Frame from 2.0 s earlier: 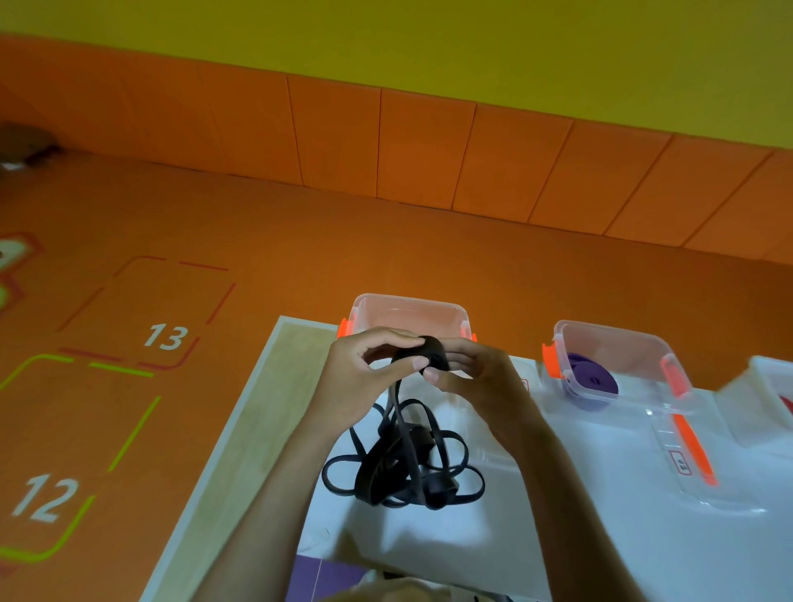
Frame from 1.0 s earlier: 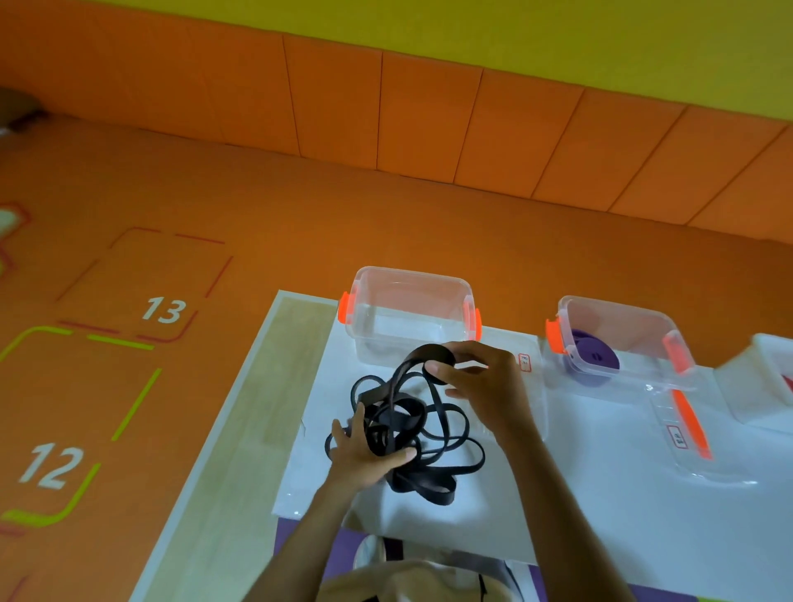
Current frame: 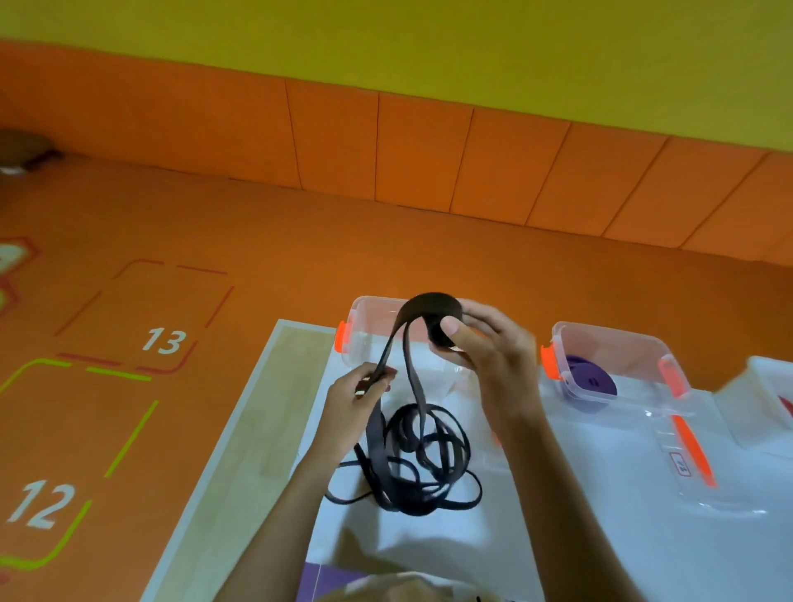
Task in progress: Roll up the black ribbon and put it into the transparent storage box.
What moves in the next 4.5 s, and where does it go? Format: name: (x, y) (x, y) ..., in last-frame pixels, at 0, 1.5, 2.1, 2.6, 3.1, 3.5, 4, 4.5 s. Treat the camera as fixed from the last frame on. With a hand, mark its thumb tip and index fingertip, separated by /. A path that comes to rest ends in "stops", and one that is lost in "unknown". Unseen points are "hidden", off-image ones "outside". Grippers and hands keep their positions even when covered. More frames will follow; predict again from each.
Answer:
wide black ribbon: (431, 320) (418, 366) (424, 372) (420, 351) (436, 346) (431, 358) (422, 376) (425, 377)
left hand: (385, 378)/(395, 371) (418, 370)/(408, 335) (422, 361)/(416, 353) (404, 350)/(399, 344) (416, 354)/(410, 335) (426, 363)/(416, 362) (423, 380)/(410, 367) (415, 380)/(424, 357)
right hand: (448, 321)/(448, 302) (426, 382)/(424, 353) (418, 385)/(420, 375) (433, 365)/(429, 371) (452, 349)/(442, 342) (444, 361)/(439, 351) (422, 385)/(422, 366) (427, 394)/(429, 372)

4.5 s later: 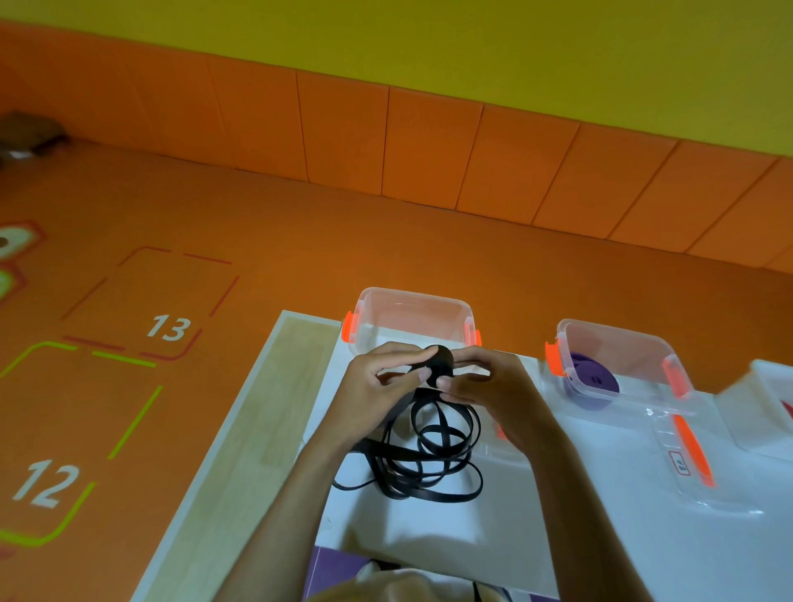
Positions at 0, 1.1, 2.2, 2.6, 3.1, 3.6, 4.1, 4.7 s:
wide black ribbon: (435, 365) (438, 354) (427, 364) (428, 359) (420, 376) (424, 370) (435, 357) (435, 359)
left hand: (425, 368)/(435, 346) (430, 368)/(435, 337) (423, 370)/(428, 341) (425, 372)/(424, 334) (418, 386)/(417, 356) (424, 382)/(426, 353) (426, 365)/(421, 334) (430, 357)/(426, 346)
right hand: (437, 382)/(439, 361) (444, 371)/(446, 353) (428, 384)/(436, 365) (439, 373)/(442, 356) (431, 392)/(434, 367) (430, 383)/(434, 357) (447, 363)/(450, 357) (440, 367)/(439, 357)

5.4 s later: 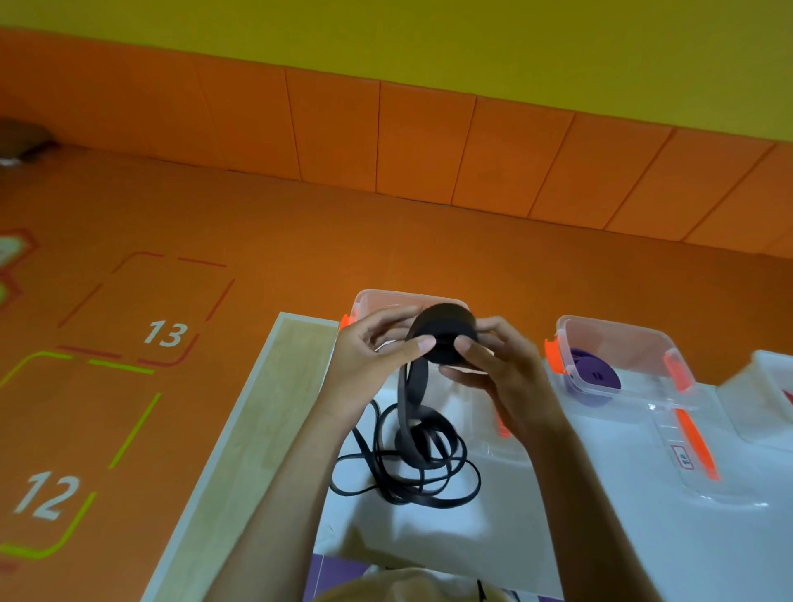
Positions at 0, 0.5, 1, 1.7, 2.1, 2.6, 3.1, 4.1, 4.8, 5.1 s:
wide black ribbon: (442, 335) (442, 345) (435, 350) (442, 341) (452, 337) (451, 332) (455, 340) (437, 366) (435, 357) (422, 356)
left hand: (428, 342)/(423, 311) (421, 348)/(422, 327) (426, 349)/(425, 315) (428, 361)/(420, 336) (402, 361)/(426, 343) (422, 374)/(422, 348) (427, 390)/(443, 351) (425, 375)/(425, 341) (420, 369)/(423, 338) (412, 381)/(407, 364)
right hand: (459, 335)/(457, 331) (457, 361)/(457, 345) (436, 377)/(433, 336) (451, 338)/(446, 329) (464, 329)/(454, 319) (461, 326)/(456, 313) (469, 332)/(462, 319) (451, 379)/(459, 358) (445, 371)/(448, 347) (435, 371)/(443, 353)

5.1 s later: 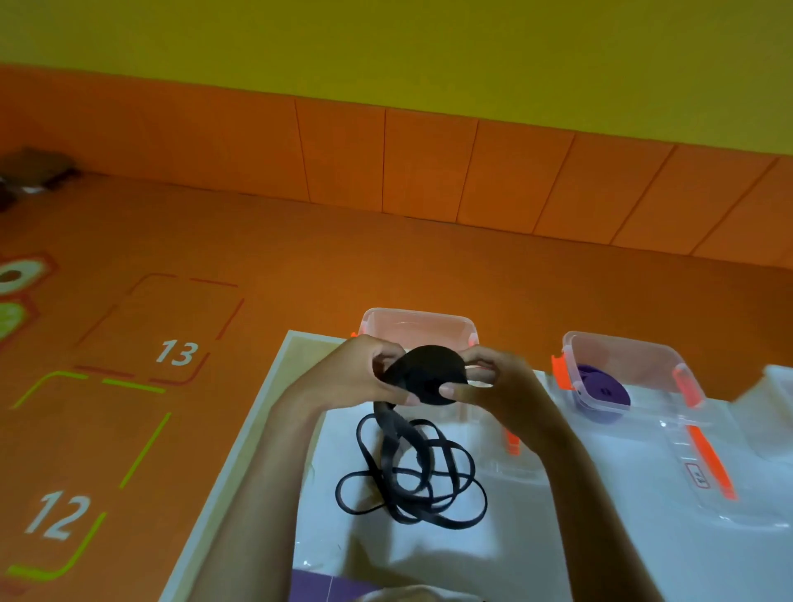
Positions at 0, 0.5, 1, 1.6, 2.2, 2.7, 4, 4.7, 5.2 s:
wide black ribbon: (429, 374) (439, 391) (444, 411) (449, 400) (467, 357) (457, 356) (464, 351) (486, 342) (492, 361)
left hand: (419, 398)/(414, 381) (428, 405)/(425, 380) (440, 418)/(433, 394) (445, 397)/(442, 377) (426, 346)/(428, 329) (418, 362)/(423, 360) (420, 407)/(416, 372) (390, 444)/(393, 448) (357, 469)/(351, 465)
right hand: (441, 389)/(449, 370) (443, 377)/(443, 362) (452, 390)/(456, 382) (457, 399)/(457, 372) (487, 349)/(490, 334) (474, 345)/(482, 332) (472, 327)/(470, 312) (504, 318)/(498, 307) (502, 342)/(508, 333)

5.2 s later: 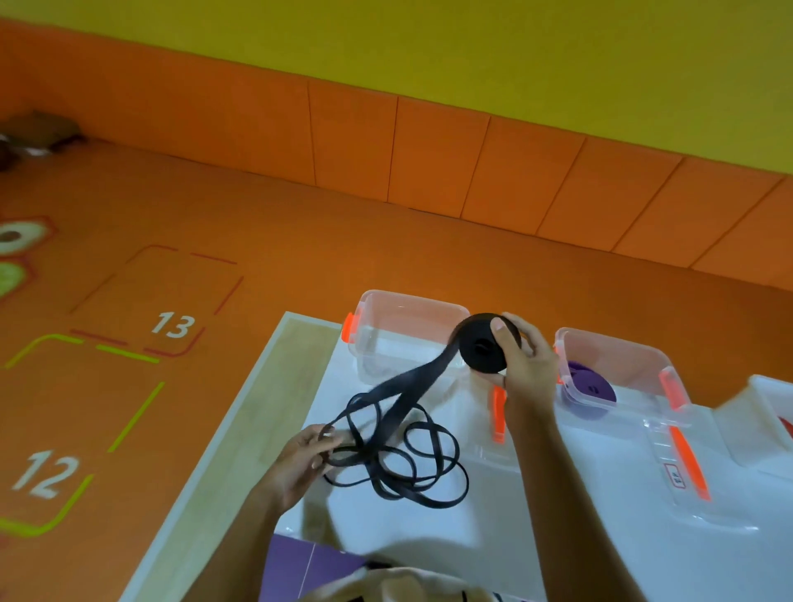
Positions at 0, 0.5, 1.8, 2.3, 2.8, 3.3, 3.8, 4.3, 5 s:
wide black ribbon: (483, 344) (475, 346) (432, 352) (429, 340) (423, 346) (431, 360) (446, 359) (438, 369) (440, 386)
left hand: (344, 440)/(338, 436) (315, 437)/(323, 441) (416, 368)/(414, 344) (413, 347)/(413, 326) (407, 353)/(409, 324) (430, 354)/(431, 328) (430, 363)/(437, 326) (428, 372)/(431, 335) (430, 375)/(434, 343)
right hand: (495, 324)/(502, 315) (493, 321)/(499, 313) (435, 346)/(436, 328) (445, 344)/(449, 326) (440, 369)/(442, 334) (440, 374)/(444, 340) (457, 369)/(461, 349) (461, 367)/(464, 347) (452, 393)/(454, 367)

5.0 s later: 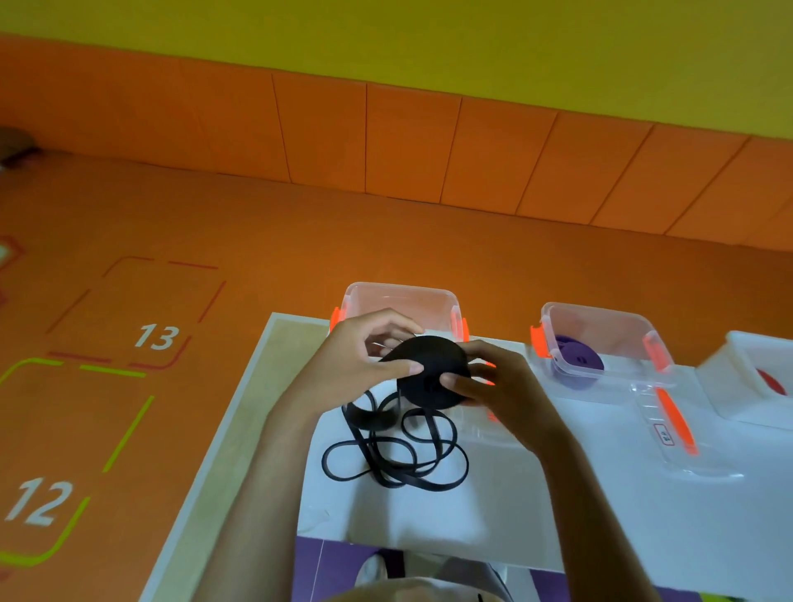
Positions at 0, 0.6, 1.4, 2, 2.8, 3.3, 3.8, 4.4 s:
wide black ribbon: (431, 371) (444, 358) (447, 366) (456, 342) (506, 370) (449, 346) (403, 325) (400, 340)
left hand: (420, 362)/(422, 329) (428, 352)/(428, 324) (431, 361)/(426, 337) (427, 332)/(419, 326) (479, 363)/(469, 349) (429, 336)/(416, 334) (389, 316)/(385, 314) (389, 330)/(382, 335)
right hand: (444, 377)/(444, 351) (463, 358)/(462, 340) (466, 363)/(469, 337) (476, 346)/(481, 326) (523, 385)/(524, 363) (465, 355)/(473, 346) (417, 335)/(417, 340) (408, 344)/(412, 351)

